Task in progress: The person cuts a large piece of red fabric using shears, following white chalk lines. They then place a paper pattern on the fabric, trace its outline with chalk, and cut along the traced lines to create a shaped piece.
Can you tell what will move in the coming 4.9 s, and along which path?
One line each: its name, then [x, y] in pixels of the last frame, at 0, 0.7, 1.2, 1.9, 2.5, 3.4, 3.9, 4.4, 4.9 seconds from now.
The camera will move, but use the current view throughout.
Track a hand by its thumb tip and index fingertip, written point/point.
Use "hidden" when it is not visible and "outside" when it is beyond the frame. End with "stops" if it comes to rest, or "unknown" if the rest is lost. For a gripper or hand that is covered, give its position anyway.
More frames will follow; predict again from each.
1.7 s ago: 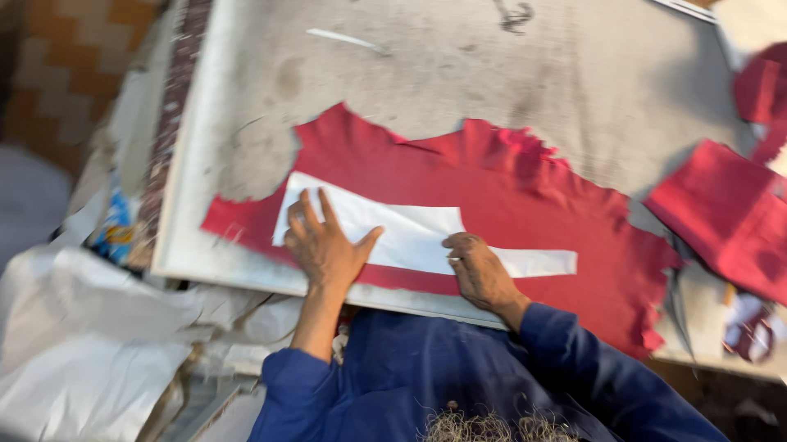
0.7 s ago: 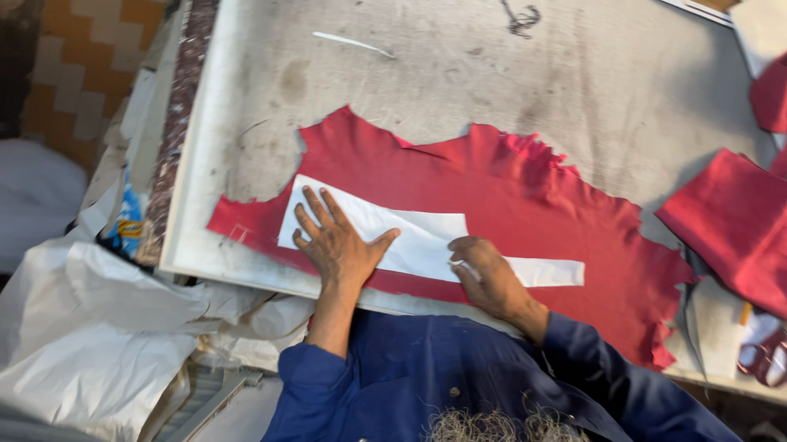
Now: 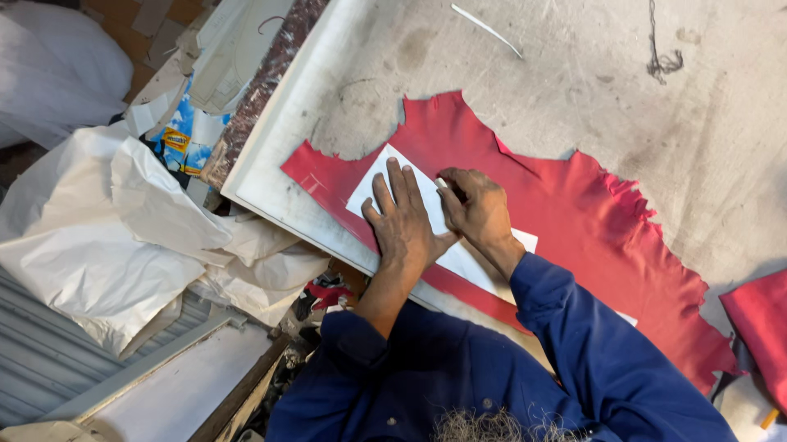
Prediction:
small white tailor's chalk: [440, 183] [364, 181] hidden hidden [403, 143] [432, 180] [409, 157] [475, 213] [463, 200]
left hand: [462, 231]/[401, 166] [472, 228]/[425, 178] [470, 241]/[431, 200] [476, 232]/[430, 199] [472, 234]/[413, 172] [472, 237]/[410, 171] [470, 236]/[412, 174] [471, 233]/[409, 169] [468, 234]/[407, 167]
right hand: [441, 188]/[443, 176] [378, 187]/[364, 176] [370, 205]/[351, 203] [378, 191]/[357, 184] [411, 148]/[408, 136] [440, 190]/[431, 176] [413, 160]/[410, 148] [478, 214]/[477, 202] [467, 204]/[466, 197]

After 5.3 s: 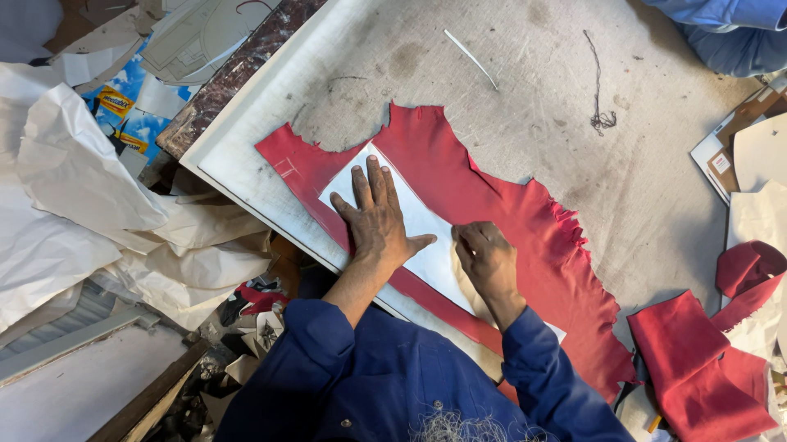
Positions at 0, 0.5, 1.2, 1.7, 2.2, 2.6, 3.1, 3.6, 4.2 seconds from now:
small white tailor's chalk: [454, 230] [461, 253] [461, 227] [464, 235] [512, 255] [490, 251] [490, 272] [490, 315] [530, 325]
left hand: [430, 241]/[381, 168] [427, 240]/[399, 184] [435, 281]/[468, 253] [438, 283]/[471, 257] [431, 274]/[480, 253] [437, 276]/[479, 259] [436, 279]/[477, 265] [436, 281]/[473, 266] [462, 285]/[465, 267]
right hand: [452, 233]/[456, 230] [464, 256]/[471, 249] [467, 229]/[468, 221] [469, 238]/[468, 228] [513, 258]/[514, 249] [491, 250]/[491, 247] [487, 274]/[488, 265] [493, 316]/[492, 308] [529, 326]/[532, 320]

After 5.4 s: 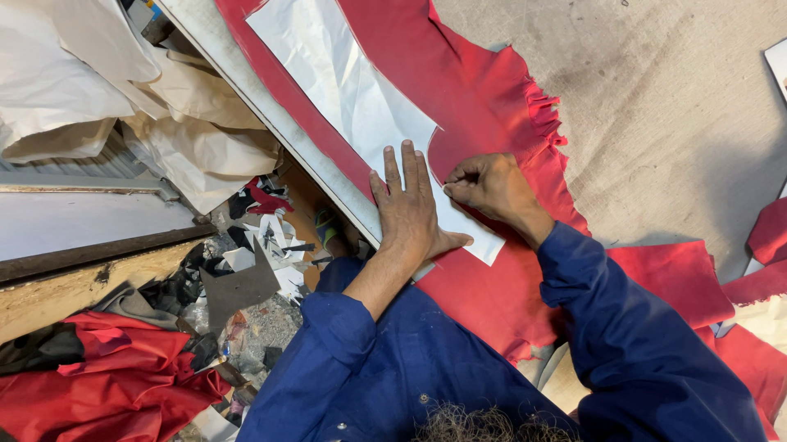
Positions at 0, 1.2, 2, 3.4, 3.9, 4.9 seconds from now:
small white tailor's chalk: [446, 187] [502, 252] [486, 282] hidden hidden hidden
left hand: [468, 244]/[414, 154] [467, 244]/[411, 153] [467, 244]/[410, 153] [386, 167]/[404, 126] [388, 177]/[414, 122] [389, 177]/[412, 122]
right hand: [450, 187]/[454, 181] [497, 252]/[503, 244] [482, 278]/[489, 277] [469, 248]/[484, 239] [473, 254]/[486, 240] [490, 250]/[494, 264]

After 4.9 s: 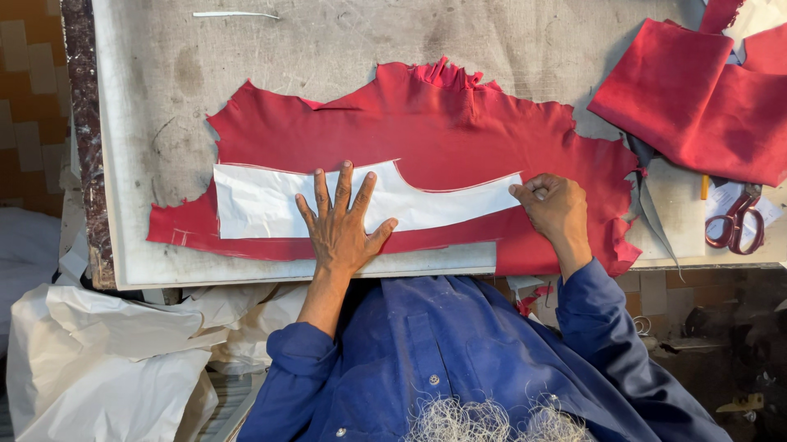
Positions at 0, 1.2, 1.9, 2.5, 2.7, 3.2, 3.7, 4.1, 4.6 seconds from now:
small white tailor's chalk: hidden hidden [537, 204] [543, 189] [547, 152] [496, 214] [508, 212] [494, 219] [484, 217]
left hand: [399, 222]/[373, 174] [398, 233]/[374, 182] [424, 225]/[394, 198] [474, 221]/[385, 186] [475, 223]/[385, 189] [475, 220]/[385, 187] [475, 220]/[386, 187] [476, 219]/[386, 184] [437, 222]/[387, 183]
right hand: [515, 188]/[528, 193] [515, 195]/[537, 195] [513, 196]/[519, 193] [527, 195]/[521, 180] [545, 158]/[528, 144] [498, 217]/[491, 209] [513, 214]/[506, 207] [506, 216]/[499, 207] [487, 217]/[484, 207]

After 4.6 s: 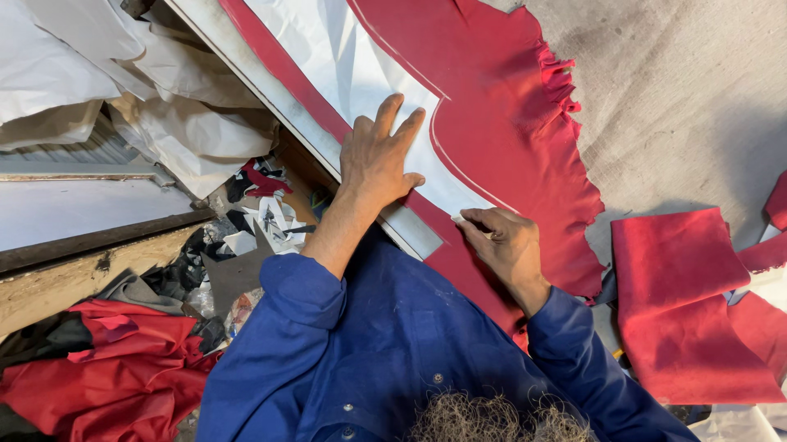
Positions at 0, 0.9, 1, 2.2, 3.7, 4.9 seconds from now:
white paper pattern: [371, 96] [371, 96] [371, 96] [367, 93] [385, 106] [380, 101]
small white tailor's chalk: [457, 219] [419, 189] [413, 184] [406, 175] [488, 249] [494, 251]
left hand: [419, 186]/[418, 112] [406, 166]/[421, 113] [406, 166]/[422, 113] [392, 159]/[382, 91] [327, 87]/[364, 62] [311, 59]/[325, 67]
right hand: [460, 221]/[466, 212] [420, 191]/[427, 185] [416, 187]/[424, 182] [405, 175]/[411, 166] [473, 218]/[508, 236] [478, 219]/[513, 237]

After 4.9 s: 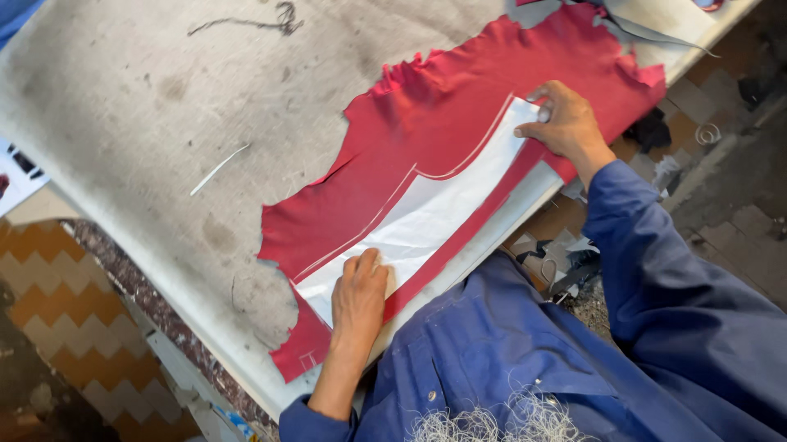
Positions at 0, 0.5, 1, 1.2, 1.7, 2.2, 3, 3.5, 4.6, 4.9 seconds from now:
small white tailor's chalk: [544, 114] [547, 113] [549, 114] [573, 115] [373, 321] hidden hidden hidden [523, 154] [487, 218]
left hand: [379, 280]/[384, 269] [395, 255]/[428, 230] [382, 263]/[425, 229] [387, 255]/[426, 230] [380, 265]/[425, 228] [391, 239]/[437, 220] [370, 273]/[424, 224] [375, 254]/[427, 224] [373, 253]/[426, 230] [377, 284]/[403, 255]
right hand: [511, 132]/[528, 97] [515, 133]/[533, 97] [520, 133]/[541, 98] [546, 130]/[558, 102] [382, 324]/[372, 315] [368, 334]/[350, 333] [405, 301]/[389, 297] [420, 292]/[406, 285] [535, 162]/[527, 152] [494, 221]/[488, 209]

